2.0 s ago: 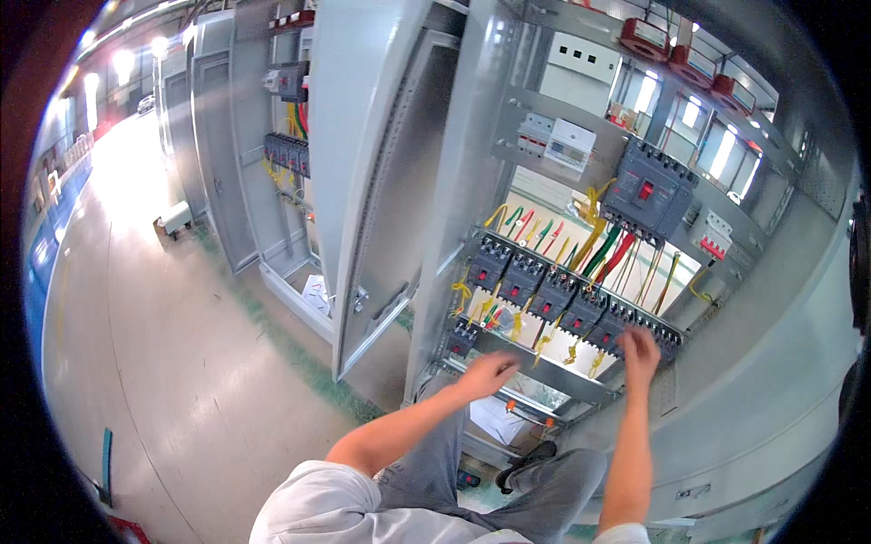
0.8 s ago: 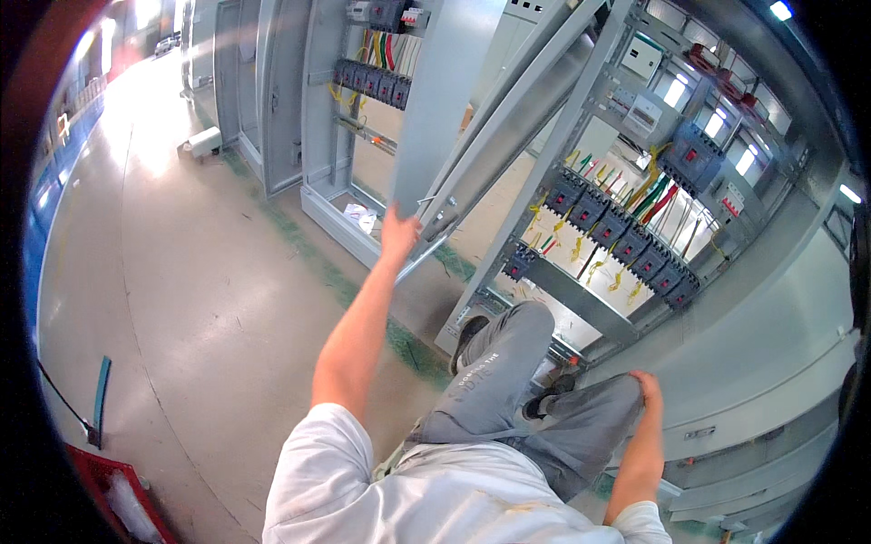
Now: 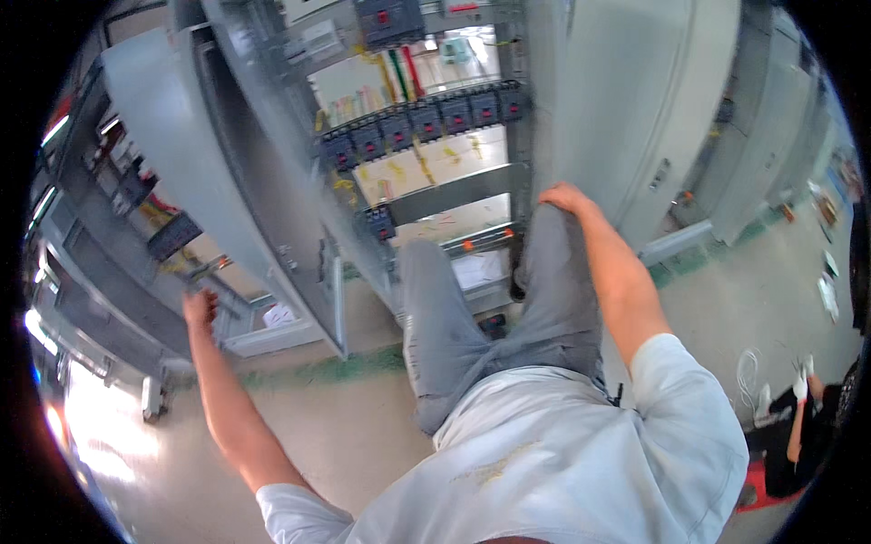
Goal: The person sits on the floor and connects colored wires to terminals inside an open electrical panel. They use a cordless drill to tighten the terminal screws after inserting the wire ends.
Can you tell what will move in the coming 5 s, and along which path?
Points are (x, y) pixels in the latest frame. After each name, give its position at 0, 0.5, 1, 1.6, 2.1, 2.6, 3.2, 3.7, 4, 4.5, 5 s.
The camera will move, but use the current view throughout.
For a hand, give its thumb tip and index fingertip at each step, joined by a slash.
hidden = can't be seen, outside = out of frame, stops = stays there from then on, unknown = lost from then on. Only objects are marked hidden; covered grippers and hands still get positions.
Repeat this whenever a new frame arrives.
thin red wire with ring terminal: hidden hidden hidden (463, 66) (456, 70) (461, 69) (472, 76) (467, 76) (472, 84) (473, 90) (468, 90)
left hand: (207, 288)/(194, 286) (266, 298)/(241, 291) (269, 295)/(267, 298) (443, 158)/(442, 154) (446, 107)/(439, 104) (451, 95)/(446, 97) (467, 66)/(460, 60) (468, 64)/(467, 68) (474, 85)/(473, 90) (483, 106)/(476, 105) (475, 107)/(468, 106)
right hand: (541, 198)/(548, 201) (582, 211)/(584, 214) (580, 221)/(584, 220) (505, 108)/(500, 104) (468, 90)/(459, 75) (460, 87)/(461, 85) stops

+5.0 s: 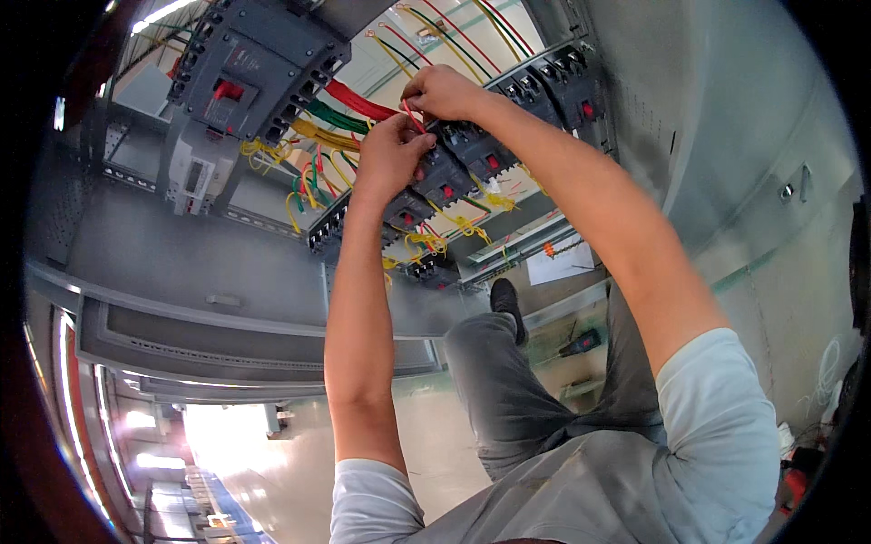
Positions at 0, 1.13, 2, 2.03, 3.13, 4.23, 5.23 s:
left hand: (435, 139)/(425, 138) (406, 101)/(414, 122) (416, 115)/(419, 123) (417, 115)/(420, 123) (417, 114)/(422, 127) (429, 122)/(420, 124) (445, 148)/(430, 142)
right hand: (411, 103)/(406, 98) (404, 104)/(404, 98) (428, 119)/(428, 116) (430, 118)/(429, 115) (419, 108)/(420, 105) (411, 103)/(417, 102) (415, 102)/(411, 95)

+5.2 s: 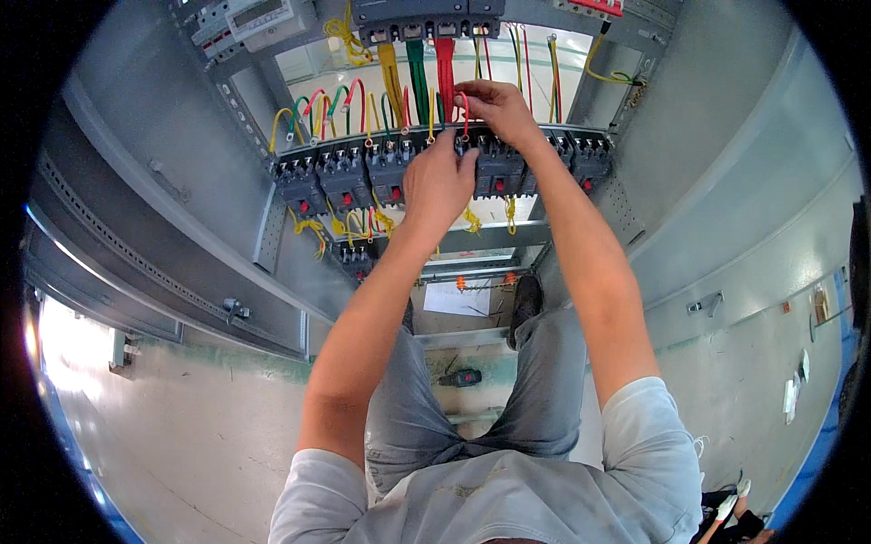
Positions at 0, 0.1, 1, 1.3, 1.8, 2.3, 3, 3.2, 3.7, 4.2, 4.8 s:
thin red wire with ring terminal: (465, 109) (464, 107) (437, 104) (433, 102) (429, 102) (433, 103) (442, 100) (448, 100) (456, 117) (446, 106) (442, 96)
left hand: (467, 151)/(452, 138) (471, 140)/(456, 133) (458, 124)/(445, 123) (456, 122)/(442, 121) (455, 119)/(443, 116) (453, 121)/(444, 116) (462, 110)/(453, 100) (460, 109)/(454, 101) (454, 120)/(452, 113) (462, 111)/(460, 105) (461, 109)/(462, 104)
right hand: (457, 99)/(453, 90) (458, 99)/(453, 90) (451, 92)/(449, 88) (449, 91)/(449, 86) (444, 97)/(442, 89) (448, 98)/(443, 91) (451, 118)/(448, 113) (455, 120)/(451, 113) (456, 129)/(459, 126) (449, 114)/(451, 108) (442, 110)/(443, 103)

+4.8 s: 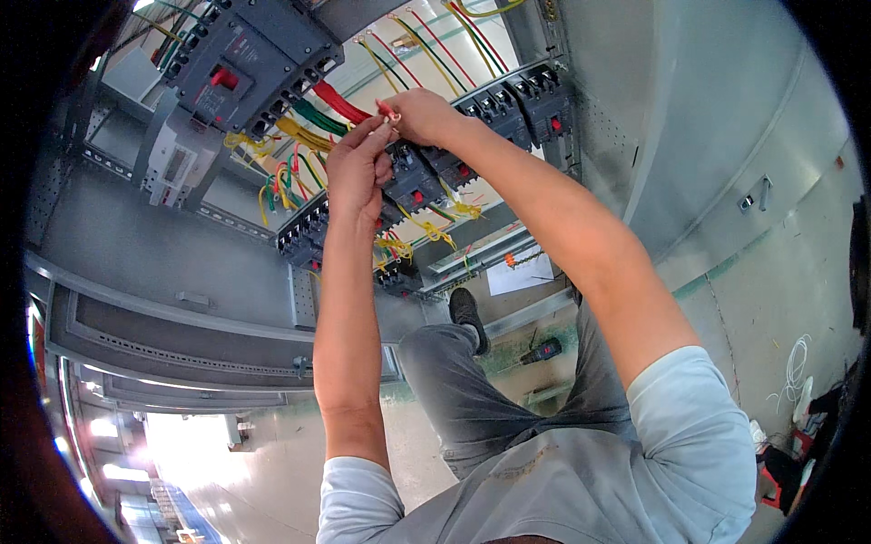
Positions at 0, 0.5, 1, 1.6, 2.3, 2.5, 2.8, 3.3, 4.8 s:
thin yellow wire with ring terminal: (378, 65) (378, 65) (378, 65) (378, 65) (378, 65) (378, 65) (378, 65) (396, 79) (409, 112)
left hand: (385, 126)/(388, 118) (399, 127)/(402, 124) (414, 140)/(403, 131) (404, 135)/(394, 135) (406, 148)/(399, 138) (409, 148)/(395, 137) (405, 145)/(392, 131) (387, 53)/(378, 46) (427, 144)/(423, 115)
right hand: (386, 126)/(386, 118) (392, 126)/(387, 119) (394, 119)/(393, 113) (389, 117)/(386, 111) (386, 119)/(381, 112) (382, 112)/(380, 110) (391, 87)/(391, 85) (399, 105)/(395, 102) (410, 105)/(401, 98)

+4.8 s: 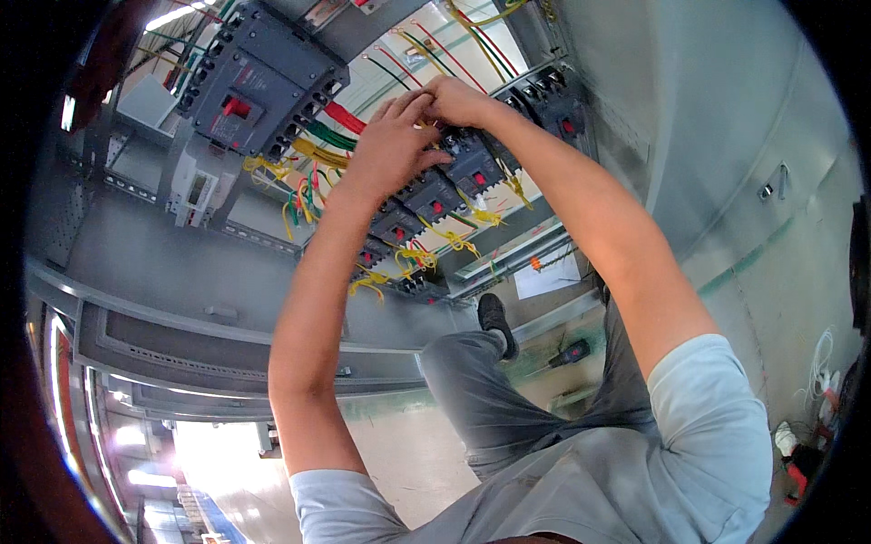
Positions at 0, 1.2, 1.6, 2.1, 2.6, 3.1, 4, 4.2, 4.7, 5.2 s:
thin green wire with ring terminal: (389, 73) (413, 86) (426, 108) (431, 122) (431, 107) stops
thin red wire with ring terminal: (400, 68) (400, 68) (400, 68) (400, 68) (400, 68) (418, 82) (451, 114) (450, 109) (448, 93) (448, 93)
thin yellow wire with ring terminal: (426, 54) (426, 54) (426, 54) (426, 54) (426, 54) (426, 54) (426, 54) (426, 54) (434, 64) (470, 82)
left hand: (442, 155)/(437, 126) (381, 51)/(398, 59) (435, 111)/(437, 103) (459, 146)/(443, 119) (427, 93)/(401, 65) (381, 45)/(402, 53) (470, 134)/(447, 106) (465, 136)/(439, 103) (403, 30)/(404, 29) (459, 87)/(466, 84)
right hand: (425, 115)/(416, 109) (417, 109)/(419, 101) (414, 108)/(419, 101) (427, 112)/(419, 104) (432, 89)/(424, 76) (420, 104)/(420, 97) (427, 100)/(426, 94) (430, 98)/(426, 96) (445, 87)/(446, 82) (448, 90)/(449, 85)

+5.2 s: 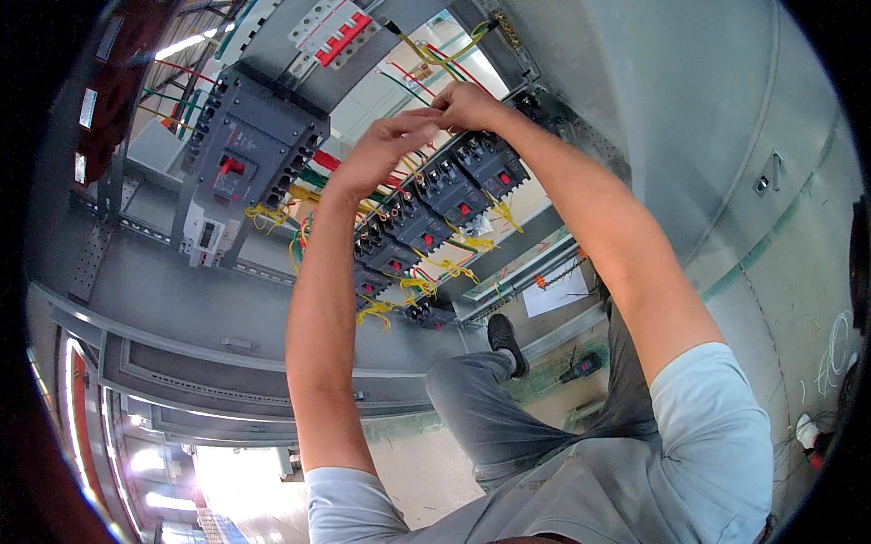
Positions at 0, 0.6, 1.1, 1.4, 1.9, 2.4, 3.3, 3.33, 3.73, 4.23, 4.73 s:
thin green wire with ring terminal: (404, 88) (404, 88) (416, 93) (424, 92) (447, 107) (445, 121) (431, 113) (431, 113) (431, 113) hidden hidden
thin red wire with ring terminal: (414, 79) (414, 79) (414, 79) (414, 79) (414, 79) (414, 79) (421, 87) (416, 80) (439, 90) (480, 116) (474, 123)
left hand: (431, 127)/(440, 121) (463, 164)/(449, 137) (389, 69)/(394, 71) (395, 69)/(413, 76) (421, 96)/(442, 98) (461, 129)/(455, 118) (392, 64)/(393, 63) (388, 62)/(394, 61) (415, 82)/(432, 79) (479, 137)/(477, 128) (463, 151)/(458, 136)
right hand: (429, 125)/(432, 119) (437, 123)/(430, 119) (434, 111)/(428, 103) (428, 114)/(433, 107) (422, 120)/(431, 113) (436, 117)/(433, 107) (441, 102)/(437, 87) (439, 103)/(436, 90) (434, 105)/(438, 103) (446, 106)/(440, 99) (438, 112)/(434, 105)

